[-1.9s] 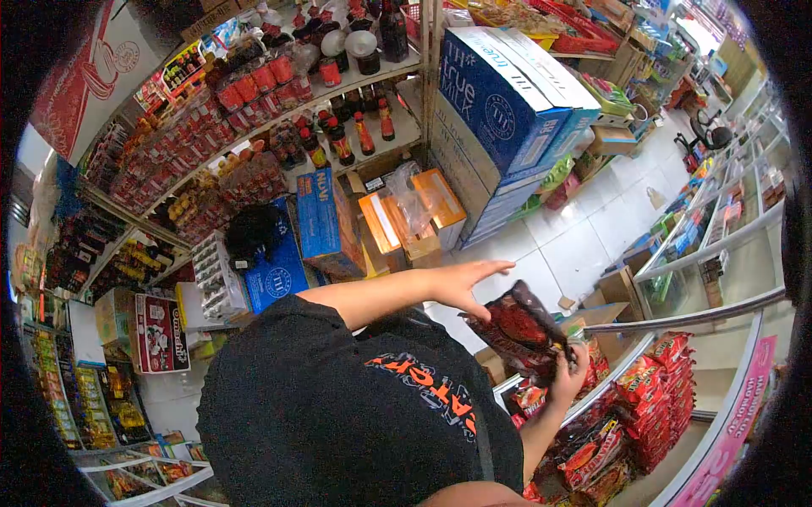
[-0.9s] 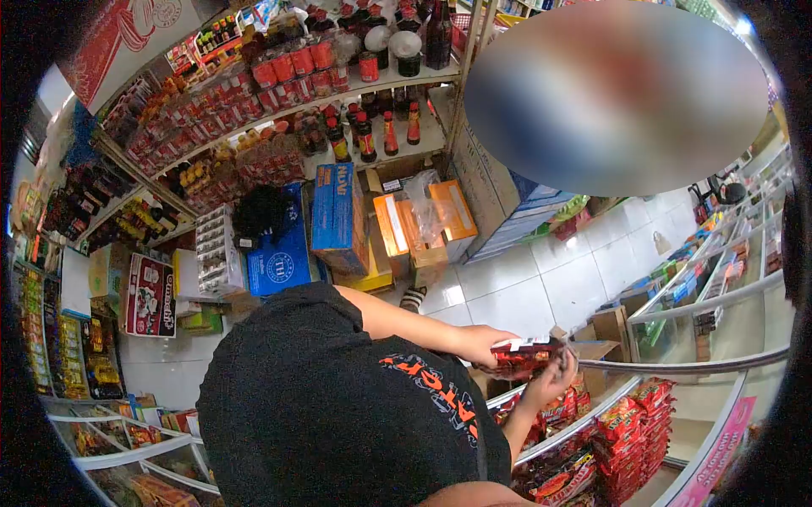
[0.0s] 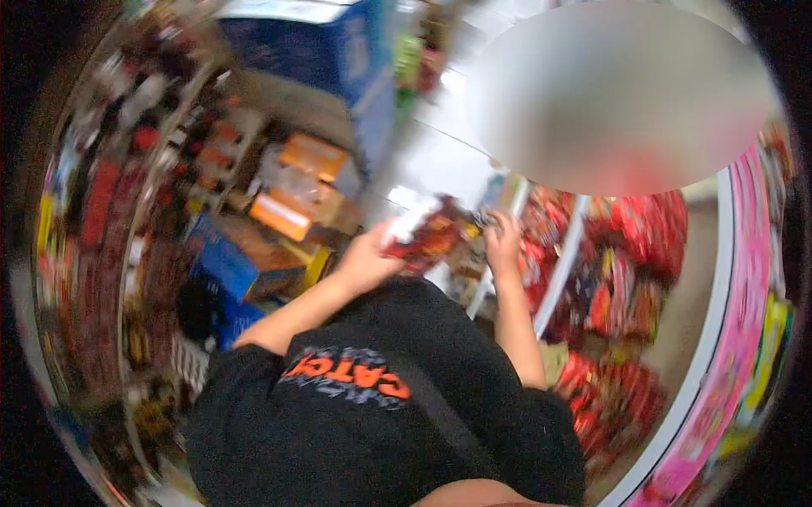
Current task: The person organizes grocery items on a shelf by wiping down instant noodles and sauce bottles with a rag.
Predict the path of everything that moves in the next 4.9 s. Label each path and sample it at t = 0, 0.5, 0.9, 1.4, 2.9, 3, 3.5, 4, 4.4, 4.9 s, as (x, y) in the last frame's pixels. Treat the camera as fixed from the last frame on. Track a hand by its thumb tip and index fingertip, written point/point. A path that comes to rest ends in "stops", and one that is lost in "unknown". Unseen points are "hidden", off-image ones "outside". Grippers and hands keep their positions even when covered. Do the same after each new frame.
red and black instant noodle packet: (425, 233) (462, 235) (589, 281) (615, 291) stops
gray rag: (483, 222) (524, 278) (555, 326) (584, 325) (338, 324) (304, 329) (217, 270) hidden hidden hidden
left hand: (407, 260)/(404, 215) (425, 245)/(433, 216) (454, 207)/(480, 209) (452, 227)/(471, 236) (214, 364)/(224, 358) (203, 369)/(212, 363) (156, 350)/(163, 342) (84, 282)/(73, 286) (71, 223)/(64, 226) (70, 223)/(65, 227)
right hand: (489, 228)/(490, 214) (505, 259)/(496, 238) (608, 314)/(596, 292) (611, 326)/(602, 312) (342, 305)/(337, 301) (303, 309)/(301, 302) (222, 276)/(209, 261) (225, 282)/(213, 275) (229, 282)/(216, 275) (234, 283)/(219, 274)

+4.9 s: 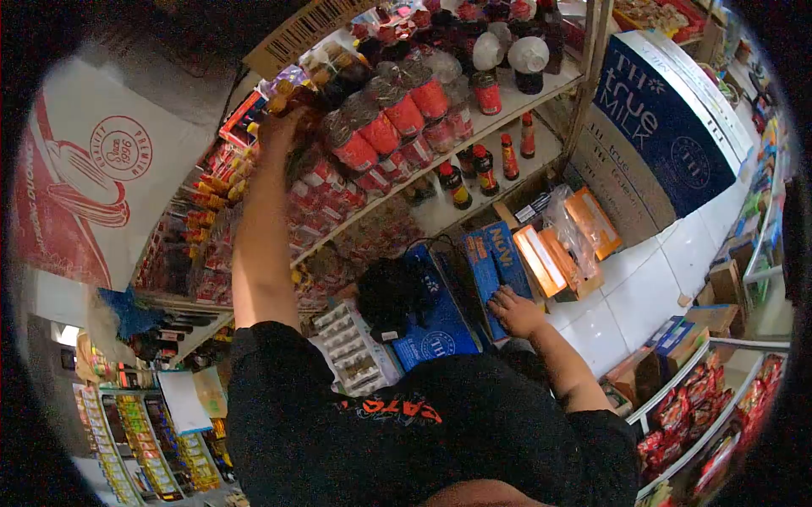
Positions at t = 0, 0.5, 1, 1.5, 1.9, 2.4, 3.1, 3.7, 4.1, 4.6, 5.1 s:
gray rag: hidden hidden hidden (531, 276) (575, 271) (559, 303) (572, 207) (547, 278) (531, 314) (575, 284) (589, 275)
chili sauce bottle with yellow cap: (298, 112) (263, 128) (244, 219) (521, 308) (557, 282) (565, 279) (553, 293) (570, 302) (571, 290) (611, 288) (631, 297)
left hand: (301, 109)/(282, 107) (215, 120)/(222, 114) (204, 262)/(209, 243) (496, 306)/(450, 252) (522, 222)/(542, 200) (544, 215)/(582, 218) (528, 227)/(553, 219) (545, 230)/(576, 217) (544, 313)/(538, 292) (598, 332)/(606, 306) (585, 313)/(609, 282)
right hand: (503, 321)/(492, 303) (503, 317)/(494, 302) (504, 318)/(494, 303) (542, 285)/(532, 254) (578, 299)/(574, 277) (561, 339)/(555, 326) (579, 244)/(573, 214) (608, 224)/(587, 174) (579, 204)/(576, 193) (612, 204)/(602, 188) (642, 207)/(636, 184)

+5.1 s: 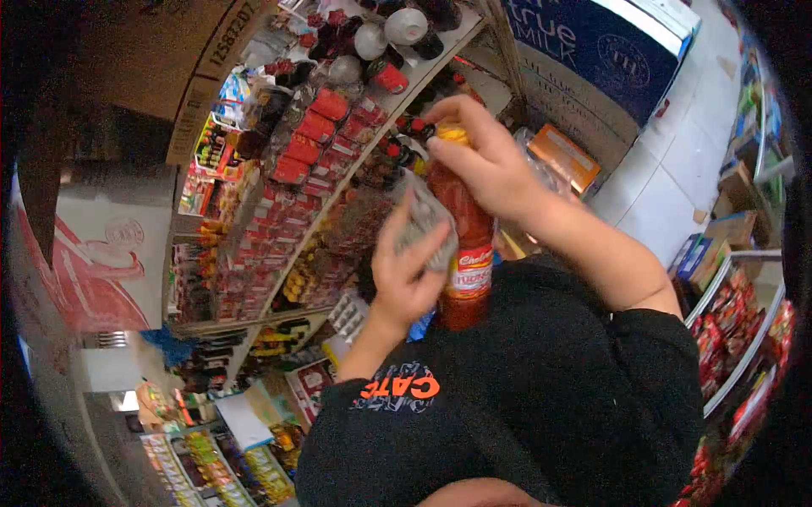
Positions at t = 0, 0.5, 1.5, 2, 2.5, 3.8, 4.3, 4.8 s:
gray rag: (425, 222) (432, 235) (444, 255) hidden hidden (470, 228) (385, 283) (315, 326)
chili sauce bottle with yellow cap: (464, 234) (463, 257) (475, 219) (473, 226) (483, 214) (507, 256) (465, 262) (359, 312)
left hand: (443, 258)/(446, 223) (391, 235)/(429, 210) (434, 245)/(450, 214) (463, 214)/(460, 181) (502, 255)/(458, 202) (472, 246)/(495, 232) (445, 290)/(469, 270) (334, 370)/(331, 319)
right hand: (436, 141)/(431, 120) (431, 278)/(416, 251) (424, 136)/(434, 136) (464, 148)/(446, 161) (488, 161)/(465, 179) (482, 229)/(486, 227) (437, 204)/(429, 220) (343, 277)/(344, 283)

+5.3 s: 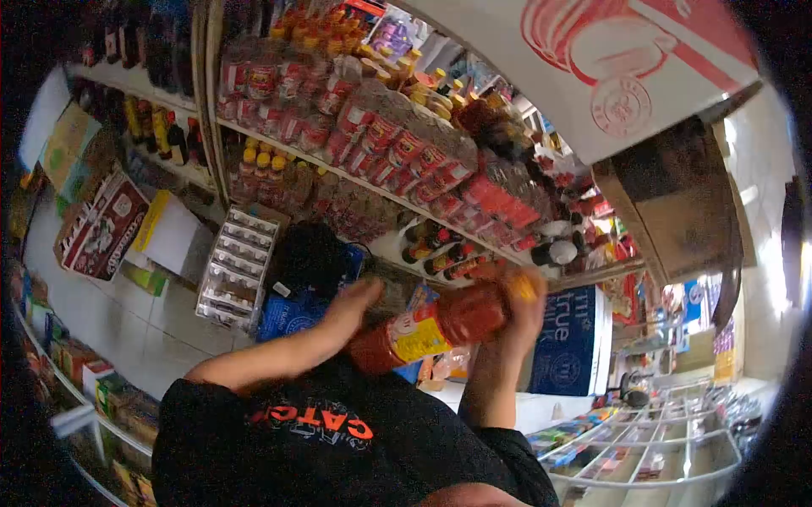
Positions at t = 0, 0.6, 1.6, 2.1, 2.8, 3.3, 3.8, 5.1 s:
gray rag: (384, 299) (353, 310) (295, 301) (317, 304) (309, 293) (298, 301) (307, 292) hidden
chili sauce bottle with yellow cap: (438, 326) (412, 293) (504, 133) (493, 123) (471, 122) stops
chili sauce bottle with yellow cap: (480, 115) (480, 115) hidden hidden hidden (482, 117) (495, 114) (370, 337)
left hand: (370, 286)/(378, 286) (359, 275)/(366, 279) (293, 280)/(296, 282) (311, 282)/(315, 284) (306, 272)/(309, 275) (296, 280)/(295, 282) (306, 275)/(307, 277) (352, 352)/(368, 318)
right hand: (513, 293)/(524, 271) (444, 302)/(452, 270) (546, 134)/(536, 127) (512, 104)/(508, 101) (491, 99)/(494, 99) (499, 86)/(501, 88) (538, 96)/(534, 97) (397, 262)/(394, 262)

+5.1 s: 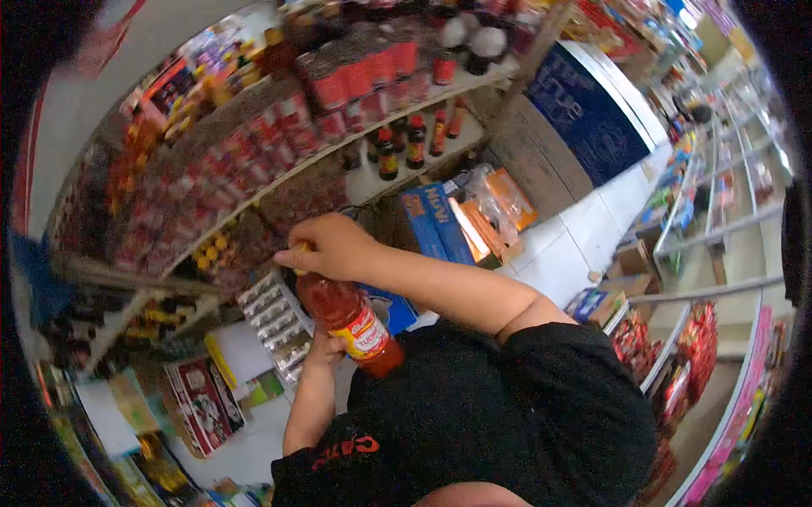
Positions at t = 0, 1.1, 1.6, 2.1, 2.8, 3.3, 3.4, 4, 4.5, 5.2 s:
gray rag: hidden (573, 303) (578, 285) (564, 261) (549, 304) (565, 258) (572, 299) (599, 274) (598, 290) (595, 311)
chili sauce bottle with yellow cap: (348, 317) (540, 285) (556, 311) (560, 305) (553, 313) (547, 302) (541, 302) (570, 272) (594, 276) (642, 277)
left hand: (343, 344)/(345, 294) (544, 289)/(544, 282) (557, 285)/(568, 302) (557, 294)/(567, 309) (552, 305)/(561, 311) (541, 293)/(559, 305) (538, 289)/(558, 302) (571, 270)/(569, 249) (578, 269)/(577, 262) (608, 272)/(607, 276)
right hand: (285, 253)/(297, 246) (578, 309)/(572, 291) (580, 292)/(573, 288) (563, 268)/(555, 261) (556, 308)/(544, 301) (565, 267)/(558, 261) (576, 303)/(570, 296) (593, 294)/(602, 262) (612, 293)/(611, 236) (653, 315)/(678, 257)

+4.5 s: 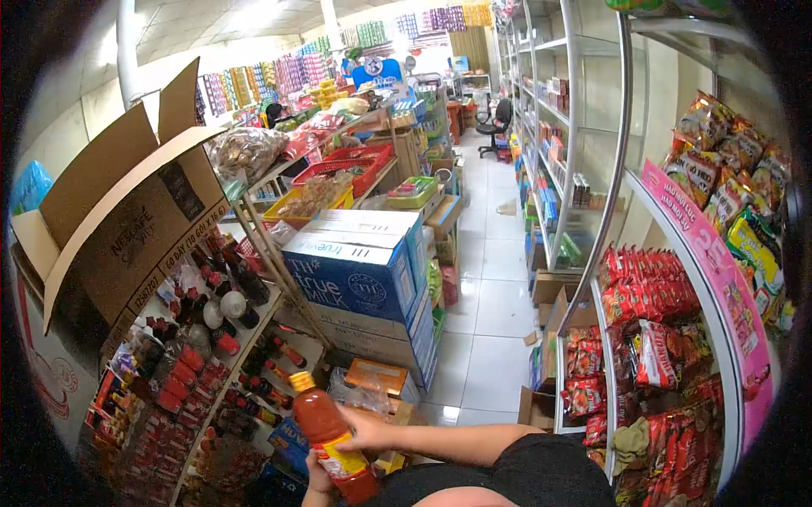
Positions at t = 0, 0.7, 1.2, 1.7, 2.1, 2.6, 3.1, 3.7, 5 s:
gray rag: (337, 450) (361, 461) (338, 442) (313, 418) (328, 410) (305, 392) (354, 432) (282, 396) (289, 461)
chili sauce bottle with yellow cap: (332, 440) (355, 418) (324, 432) (355, 435) (365, 420) (343, 436) (357, 425) (334, 451) (299, 496)
left hand: (307, 446)/(335, 432) (337, 431)/(361, 426) (320, 441)/(328, 432) (331, 430)/(326, 424) (350, 434)/(336, 412) (330, 432)/(325, 411) (366, 471)/(366, 461) (256, 407)/(287, 380) (266, 483)/(254, 468)
right hand: (335, 449)/(322, 404) (347, 454)/(343, 388) (335, 456)/(323, 405) (334, 436)/(337, 397) (352, 405)/(355, 380) (324, 405)/(313, 392) (356, 392)/(342, 396) (333, 434)/(308, 424) (306, 483)/(298, 471)

